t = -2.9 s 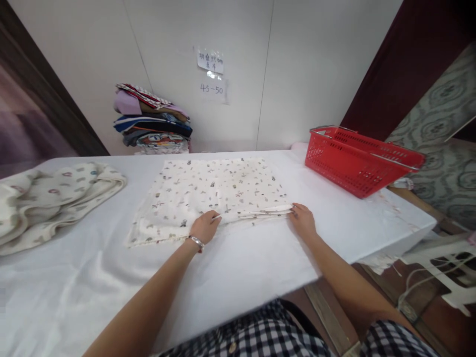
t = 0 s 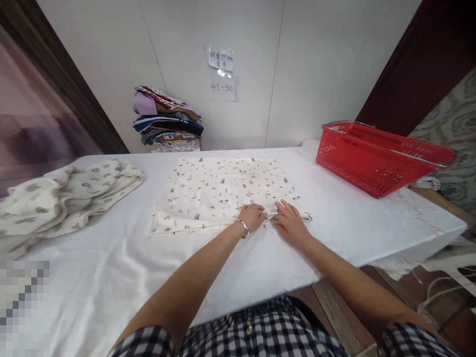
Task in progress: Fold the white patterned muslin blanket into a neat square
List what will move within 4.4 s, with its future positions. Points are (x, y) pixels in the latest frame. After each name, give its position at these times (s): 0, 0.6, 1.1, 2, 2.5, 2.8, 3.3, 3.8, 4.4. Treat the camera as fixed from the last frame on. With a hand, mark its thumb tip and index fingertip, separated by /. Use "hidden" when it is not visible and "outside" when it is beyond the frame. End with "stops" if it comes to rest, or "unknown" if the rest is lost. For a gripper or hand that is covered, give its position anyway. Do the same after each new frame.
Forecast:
left hand: (266, 213)/(265, 220) (266, 217)/(266, 219) (265, 220)/(266, 221) (266, 226)/(265, 225) (268, 224)/(265, 224) (263, 225)/(264, 226) (265, 223)/(263, 223) (264, 202)/(263, 196) (268, 200)/(265, 193)
right hand: (277, 223)/(274, 221) (275, 224)/(272, 226) (273, 224)/(269, 226) (274, 223)/(270, 223) (274, 223)/(270, 223) (274, 223)/(268, 221) (272, 223)/(268, 222) (273, 225)/(268, 227) (271, 228)/(267, 230)

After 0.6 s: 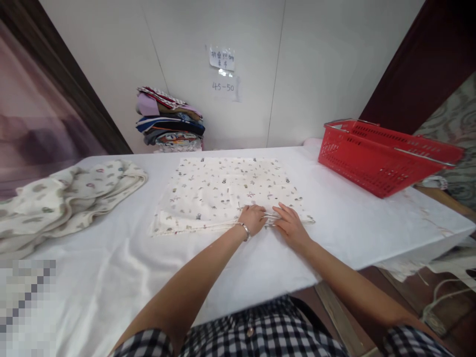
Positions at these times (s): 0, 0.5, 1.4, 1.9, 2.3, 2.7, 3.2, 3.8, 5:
left hand: (267, 217)/(267, 219) (266, 219)/(267, 221) (268, 226)/(266, 224) (269, 224)/(267, 223) (264, 224)/(265, 225) (266, 223)/(265, 223) (265, 202)/(265, 195) (269, 200)/(267, 193) (268, 170)/(264, 166)

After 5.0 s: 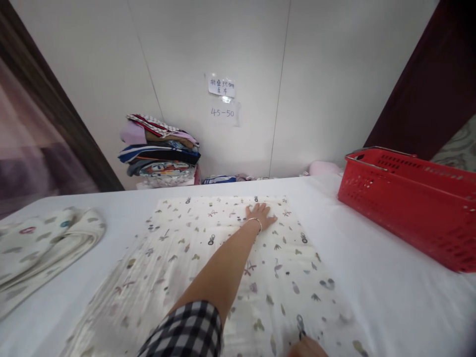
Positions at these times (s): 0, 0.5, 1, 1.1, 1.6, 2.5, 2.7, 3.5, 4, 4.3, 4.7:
white patterned muslin blanket: (217, 253) (219, 255) (221, 259) (220, 259) (225, 272) (224, 280) (221, 282) (218, 288) (216, 302) (212, 307) (212, 308)
left hand: (276, 217)/(270, 208) (269, 205)/(263, 199) (265, 242)/(264, 226) (261, 276)/(264, 254) outside/(165, 344) outside/(105, 353) outside outside outside outside/(87, 355) outside

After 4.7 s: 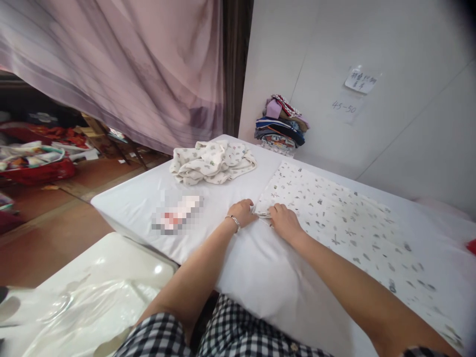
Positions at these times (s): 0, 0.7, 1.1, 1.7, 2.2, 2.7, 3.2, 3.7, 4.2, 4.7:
white patterned muslin blanket: (341, 223) (339, 222) (339, 221) (338, 221) (338, 221) (339, 221) (339, 222) (338, 221) (333, 214) (329, 212)
right hand: (273, 218)/(271, 214) (265, 212)/(264, 213) (264, 213)/(261, 211) (260, 214)/(260, 214) (262, 210)/(265, 218) (259, 213)/(261, 216) (261, 213)/(259, 215) (262, 212)/(257, 212) (270, 213)/(265, 203) (301, 218)/(298, 209)

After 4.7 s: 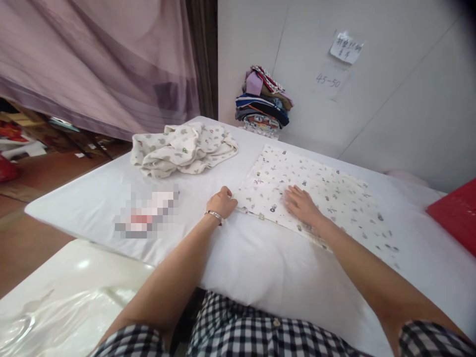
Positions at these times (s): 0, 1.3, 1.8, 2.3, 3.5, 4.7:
left hand: (232, 200)/(230, 196) (233, 200)/(232, 196) (233, 200)/(232, 196) (233, 200)/(232, 196) (235, 199)/(236, 195) (271, 218)/(269, 222)
right hand: (286, 202)/(283, 193) (280, 224)/(277, 224) (286, 220)/(279, 222) (288, 223)/(281, 222) (288, 219)/(282, 217) (283, 227)/(279, 224)

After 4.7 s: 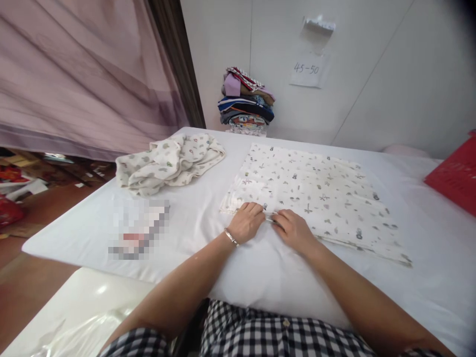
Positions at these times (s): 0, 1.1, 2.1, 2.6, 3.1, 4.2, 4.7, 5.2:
white patterned muslin blanket: (306, 188) (306, 189) (300, 190) (291, 187) (296, 186) (313, 193) (310, 193) (307, 195)
left hand: (262, 217)/(262, 221) (259, 218)/(260, 220) (259, 217)/(263, 217) (257, 219)/(261, 220) (257, 216)/(260, 216) (262, 219)/(256, 220) (263, 224)/(256, 224) (270, 233)/(264, 232)
right hand: (276, 224)/(272, 222) (278, 222)/(271, 223) (276, 223)/(269, 219) (275, 223)/(269, 218) (275, 221)/(268, 219) (277, 222)/(269, 219) (359, 239)/(344, 225) (413, 256)/(400, 245)

